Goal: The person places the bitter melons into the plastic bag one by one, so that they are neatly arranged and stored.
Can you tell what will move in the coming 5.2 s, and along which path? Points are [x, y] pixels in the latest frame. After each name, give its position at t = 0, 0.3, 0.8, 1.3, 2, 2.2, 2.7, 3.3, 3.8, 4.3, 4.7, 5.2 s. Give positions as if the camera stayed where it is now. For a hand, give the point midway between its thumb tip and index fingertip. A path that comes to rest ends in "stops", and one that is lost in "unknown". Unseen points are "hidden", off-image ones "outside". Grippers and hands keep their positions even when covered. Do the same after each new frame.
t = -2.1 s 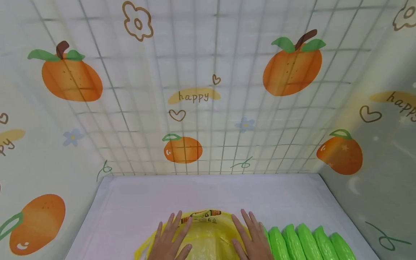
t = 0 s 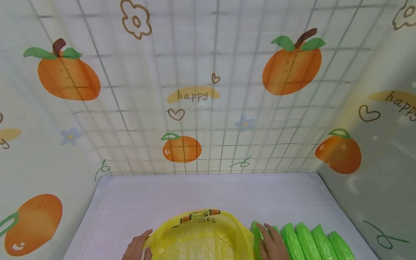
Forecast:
green bitter melon: [259, 240] [259, 240] [256, 240] [255, 241] [255, 240] [255, 240] [256, 239] [257, 233] [257, 229] [252, 227] [243, 229] [231, 233]
right hand: [270, 227] [269, 226] [260, 229] [257, 229] [258, 229] [259, 229] [262, 227] [266, 220] [265, 216] [259, 213] [251, 215] [238, 221]

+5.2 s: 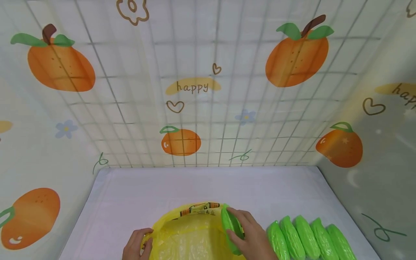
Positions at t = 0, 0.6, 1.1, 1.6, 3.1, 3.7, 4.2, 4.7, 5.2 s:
green bitter melon: [232, 230] [218, 235] [206, 239] [201, 238] [180, 236] [173, 238] [170, 241] stops
right hand: [238, 216] [224, 220] [214, 224] [211, 219] [197, 217] [190, 220] [185, 223] stops

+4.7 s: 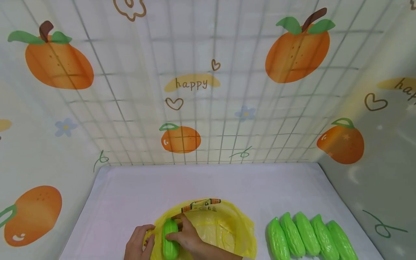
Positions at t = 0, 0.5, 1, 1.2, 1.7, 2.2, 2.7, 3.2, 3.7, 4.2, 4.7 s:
right hand: [183, 222] [184, 221] [190, 221] [192, 221] [202, 226] [219, 229] [245, 216] [277, 209] [291, 212] [294, 214] [286, 219]

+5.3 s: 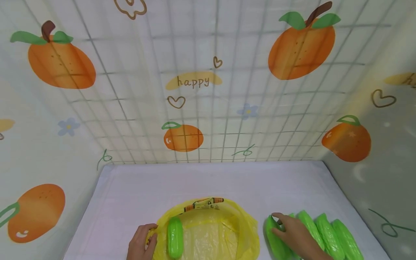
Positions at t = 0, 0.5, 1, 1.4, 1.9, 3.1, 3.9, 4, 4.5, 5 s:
green bitter melon: [275, 238] [274, 237] [275, 238] [278, 237] [277, 234] [259, 227] [243, 225] [242, 225] [231, 228] [221, 231]
right hand: [281, 217] [278, 218] [280, 218] [281, 215] [281, 212] [264, 204] [249, 203] [247, 202] [237, 206] [227, 208]

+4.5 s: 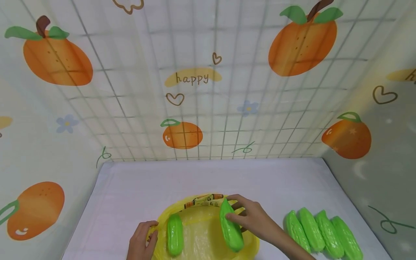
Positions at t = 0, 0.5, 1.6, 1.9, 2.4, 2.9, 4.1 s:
green bitter melon: [231, 225] [221, 229] [202, 230] [198, 231] [190, 231] [187, 234] [188, 235]
right hand: [236, 203] [227, 206] [213, 208] [209, 209] [206, 209] [201, 213] [205, 210]

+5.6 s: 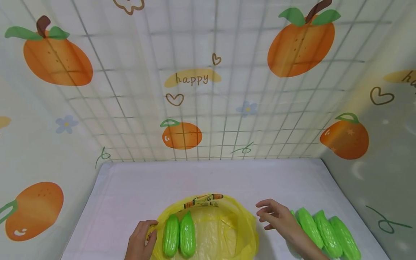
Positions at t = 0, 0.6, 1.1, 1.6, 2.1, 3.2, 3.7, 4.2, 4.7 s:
green bitter melon: [296, 235] [296, 235] [296, 235] [296, 235] [294, 234] [291, 232] [283, 226] [275, 221] [264, 217]
right hand: [268, 206] [291, 206] [300, 208] [302, 209] [297, 208] [291, 210] [285, 204] [278, 200] [267, 196]

